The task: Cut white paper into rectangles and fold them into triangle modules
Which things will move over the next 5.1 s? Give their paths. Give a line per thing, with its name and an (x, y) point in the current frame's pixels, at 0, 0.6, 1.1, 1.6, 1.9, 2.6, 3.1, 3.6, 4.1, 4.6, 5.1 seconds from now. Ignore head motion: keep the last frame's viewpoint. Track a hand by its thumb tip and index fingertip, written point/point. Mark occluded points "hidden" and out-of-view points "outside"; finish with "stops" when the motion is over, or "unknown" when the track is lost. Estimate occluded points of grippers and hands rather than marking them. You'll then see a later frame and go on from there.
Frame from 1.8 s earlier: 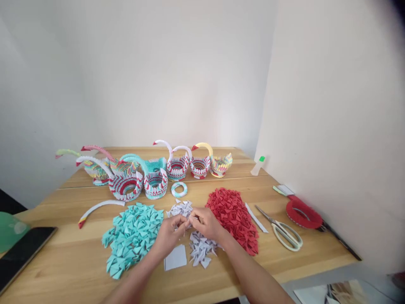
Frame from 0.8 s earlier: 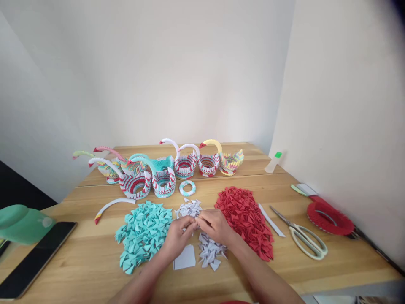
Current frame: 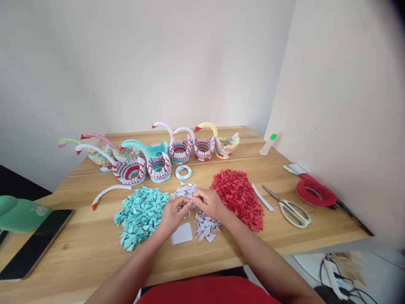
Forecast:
left hand: (192, 202)/(189, 210) (191, 201)/(188, 209) (191, 200)/(188, 208) (191, 199)/(190, 207) (190, 202)/(191, 205) (189, 202)/(188, 195) (188, 200)/(189, 199) (187, 200)/(188, 197) (188, 199)/(189, 201) (188, 200)/(191, 202) (189, 203)/(195, 194)
right hand: (192, 198)/(195, 203) (194, 194)/(197, 205) (191, 198)/(194, 204) (191, 196)/(194, 203) (191, 196)/(192, 200) (193, 197)/(190, 195) (194, 197)/(189, 195) (194, 197)/(189, 196) (194, 196)/(188, 194) (194, 199)/(189, 195) (196, 199)/(191, 198)

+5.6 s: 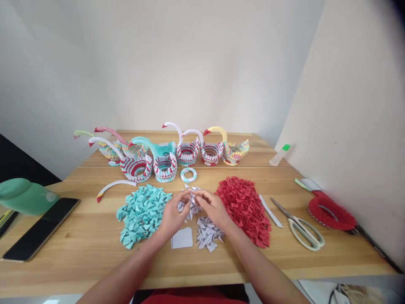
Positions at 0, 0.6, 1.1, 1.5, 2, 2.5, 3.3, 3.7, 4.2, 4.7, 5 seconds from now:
right hand: (198, 198)/(192, 195) (195, 202)/(191, 198) (196, 203)/(195, 208) (197, 202)/(196, 204) (195, 201)/(197, 201) (196, 201)/(196, 199) (196, 201)/(194, 196) (196, 201)/(193, 195) (196, 202)/(192, 199) stops

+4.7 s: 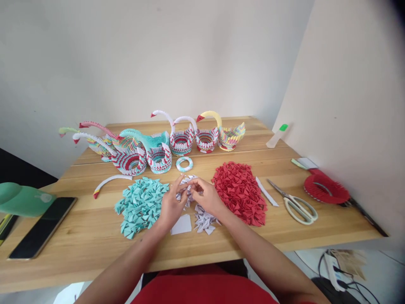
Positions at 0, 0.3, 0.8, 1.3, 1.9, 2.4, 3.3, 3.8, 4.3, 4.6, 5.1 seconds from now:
left hand: (185, 192)/(184, 175) (184, 192)/(184, 175) (185, 191)/(182, 173) (187, 192)/(186, 177) (189, 193)/(188, 178) (190, 191)/(191, 186) (184, 186)/(186, 192) (185, 188)/(188, 192) (184, 190)/(186, 189) (183, 188)/(186, 188) (186, 190)/(188, 193)
right hand: (193, 190)/(188, 185) (191, 190)/(187, 188) (191, 190)/(188, 188) (192, 188)/(191, 187) (193, 188)/(190, 184) (195, 186)/(188, 177) (187, 192)/(186, 185) stops

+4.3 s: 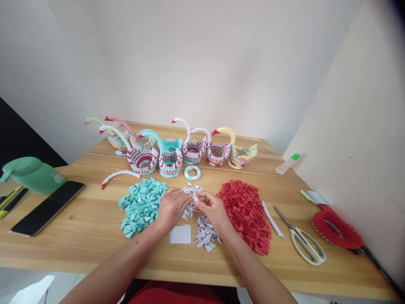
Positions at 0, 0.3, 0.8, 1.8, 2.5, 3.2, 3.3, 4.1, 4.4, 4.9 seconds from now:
left hand: (192, 198)/(194, 198) (191, 197)/(194, 197) (194, 199)/(195, 203) (193, 198)/(193, 195) (193, 199)/(194, 204) (193, 200)/(194, 203) (194, 201)/(195, 202) (195, 200)/(196, 194) (195, 202)/(195, 207) (196, 204)/(195, 209)
right hand: (194, 202)/(195, 196) (194, 203)/(195, 197) (194, 204)/(194, 197) (196, 199)/(196, 199) (197, 200)/(197, 201) (197, 200)/(196, 201) (197, 199)/(196, 200) (200, 198)/(198, 200) (199, 199)/(197, 202) (200, 199)/(199, 205)

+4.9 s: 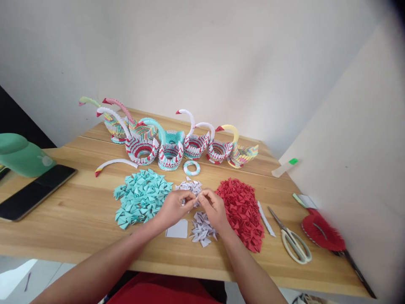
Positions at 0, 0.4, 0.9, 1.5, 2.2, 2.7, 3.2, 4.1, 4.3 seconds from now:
left hand: (196, 199)/(195, 205) (195, 195)/(193, 202) (194, 195)/(192, 202) (197, 197)/(197, 201) (196, 195)/(197, 194) (197, 196)/(198, 199) (196, 197)/(195, 200) (190, 192)/(191, 191) (195, 196)/(196, 193)
right hand: (200, 195)/(199, 201) (200, 195)/(197, 191) (198, 197)/(193, 194) (200, 196)/(196, 190) (202, 195)/(197, 189) (200, 197)/(198, 197) (200, 197)/(198, 198) (256, 208)/(249, 204) (298, 238)/(293, 235)

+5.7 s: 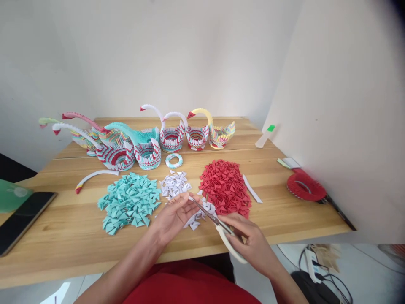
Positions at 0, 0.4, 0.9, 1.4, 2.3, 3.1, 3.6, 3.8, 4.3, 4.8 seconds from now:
small folded white paper piece: (190, 198) (190, 200) (182, 199) stops
scissors with cream handles: (220, 226) (212, 226) (209, 228) (208, 230) (209, 228) (210, 229) (210, 230) (208, 230) stops
left hand: (190, 194)/(191, 197) (189, 198)/(191, 197) (180, 195)/(181, 196) (180, 197)/(183, 197) stops
right hand: (226, 232)/(217, 219) (219, 231)/(211, 216) (216, 233)/(209, 220) (214, 234)/(207, 221) (218, 234)/(209, 220) (217, 236)/(208, 222) (217, 234)/(209, 221) (217, 234)/(208, 219) stops

